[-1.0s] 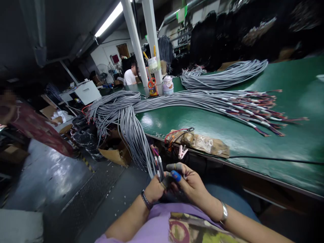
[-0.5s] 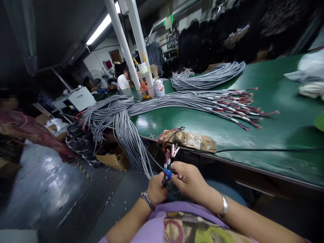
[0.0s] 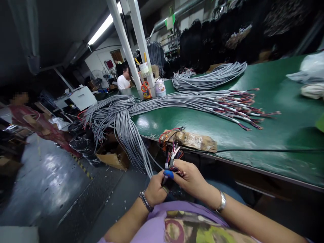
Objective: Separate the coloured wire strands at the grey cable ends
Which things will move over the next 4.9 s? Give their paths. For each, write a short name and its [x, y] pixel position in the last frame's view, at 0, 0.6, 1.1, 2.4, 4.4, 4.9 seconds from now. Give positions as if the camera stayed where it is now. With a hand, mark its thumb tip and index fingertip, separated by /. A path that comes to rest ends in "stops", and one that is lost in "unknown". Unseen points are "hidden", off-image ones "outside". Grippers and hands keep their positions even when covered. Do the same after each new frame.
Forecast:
bunch of grey cables with coloured wire ends: [169, 169] [165, 176] [167, 183] [181, 179] [214, 181] [207, 186]
single grey cable: hidden hidden hidden [134, 171] [113, 151] [121, 165]
left hand: [173, 185]/[173, 181] [168, 183]/[171, 195] [170, 190]/[172, 203] [126, 174]/[130, 179] [114, 161]/[115, 164] [122, 190]/[118, 194]
right hand: [168, 170]/[174, 176] [170, 169]/[173, 177] [170, 180]/[165, 175] [188, 171]/[182, 171] [225, 172]/[225, 182] [217, 178]/[218, 187]

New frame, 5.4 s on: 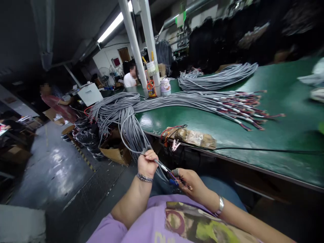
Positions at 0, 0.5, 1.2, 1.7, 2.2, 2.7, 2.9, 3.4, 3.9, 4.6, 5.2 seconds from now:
bunch of grey cables with coloured wire ends: [167, 180] [166, 177] [173, 178] [177, 172] [172, 171] [145, 159] [159, 167] [157, 164] [161, 161] [155, 158] [159, 159]
left hand: [150, 152]/[146, 156] [155, 162]/[155, 166] [155, 160]/[162, 171] [173, 171]/[178, 170] [186, 190]/[186, 183] [152, 159]/[153, 169] [171, 175]/[166, 180] [168, 164]/[167, 172] [172, 165]/[171, 171] [167, 161]/[168, 168] [172, 163]/[172, 169]
right hand: [175, 179]/[173, 181] [176, 171]/[175, 173] [179, 172]/[179, 175] [184, 160]/[183, 164] [172, 163]/[171, 169] [169, 171]/[165, 172] [172, 168]/[165, 165] [168, 160]/[163, 164] [169, 161]/[174, 165] [171, 158]/[172, 163] [172, 156]/[172, 157]

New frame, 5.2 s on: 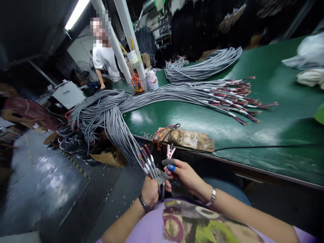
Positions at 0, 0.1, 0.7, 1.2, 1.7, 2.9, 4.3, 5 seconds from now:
bunch of grey cables with coloured wire ends: [152, 170] [152, 169] [149, 170] [152, 172] [151, 171] [156, 173] [160, 171] [157, 158]
left hand: [168, 174]/[168, 179] [166, 173]/[167, 177] [163, 170]/[164, 177] [166, 172]/[166, 181] [165, 172]/[167, 181] [169, 176]/[167, 185] [175, 179]/[169, 187] [165, 167]/[165, 169]
right hand: [167, 165]/[167, 165] [170, 162]/[170, 162] [166, 173]/[170, 175] [168, 171]/[168, 172] [166, 171]/[168, 174] [167, 174]/[169, 176] [168, 169]/[172, 171] [174, 146]/[169, 154]

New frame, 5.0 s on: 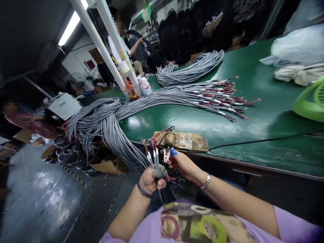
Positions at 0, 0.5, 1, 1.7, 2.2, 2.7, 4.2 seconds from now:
bunch of grey cables with coloured wire ends: [155, 163] [157, 163] [154, 168] [155, 164] [152, 170] [153, 168] [148, 171]

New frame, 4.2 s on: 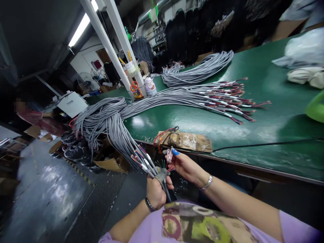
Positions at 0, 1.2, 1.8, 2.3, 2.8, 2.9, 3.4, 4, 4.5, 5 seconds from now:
bunch of grey cables with coloured wire ends: [151, 169] [153, 172] [154, 170] [158, 165] [155, 171] [156, 172] [154, 176] [155, 176] [152, 177] [159, 179]
left hand: [165, 168]/[166, 172] [168, 169]/[169, 177] [169, 170]/[169, 179] [173, 165]/[174, 172] [168, 170]/[170, 180] [170, 172]/[172, 180] [169, 176]/[170, 182] [169, 175]/[173, 182] [165, 175]/[169, 180] [172, 180]/[174, 191]
right hand: [172, 149]/[167, 153] [170, 163]/[170, 167] [174, 151]/[171, 157] [171, 148]/[169, 156] [175, 170]/[174, 174] [173, 173]/[175, 177] [173, 164]/[174, 171] [169, 175]/[173, 177] [173, 164]/[178, 170] [164, 174]/[169, 178]

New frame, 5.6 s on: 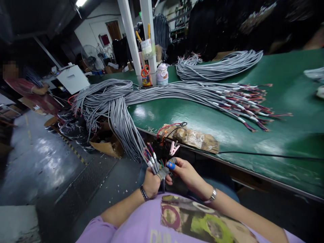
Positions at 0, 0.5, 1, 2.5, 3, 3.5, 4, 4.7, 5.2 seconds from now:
bunch of grey cables with coloured wire ends: [154, 167] [149, 163] [149, 160] [155, 159] [154, 158] [152, 162] [154, 157] [148, 158] [152, 155]
left hand: [168, 166]/[169, 175] [162, 162]/[163, 168] [161, 159]/[163, 167] [171, 162]/[168, 167] [171, 159]/[169, 165] [168, 161]/[166, 168] [168, 156]/[168, 162] [163, 156]/[162, 162] [164, 152]/[164, 158]
right hand: [168, 162]/[171, 168] [168, 166]/[171, 170] [170, 182]/[176, 181] [180, 142]/[172, 146] [176, 143]/[171, 145] [178, 142]/[173, 147] [177, 142]/[170, 147] [177, 142]/[173, 145] [178, 144]/[170, 148]

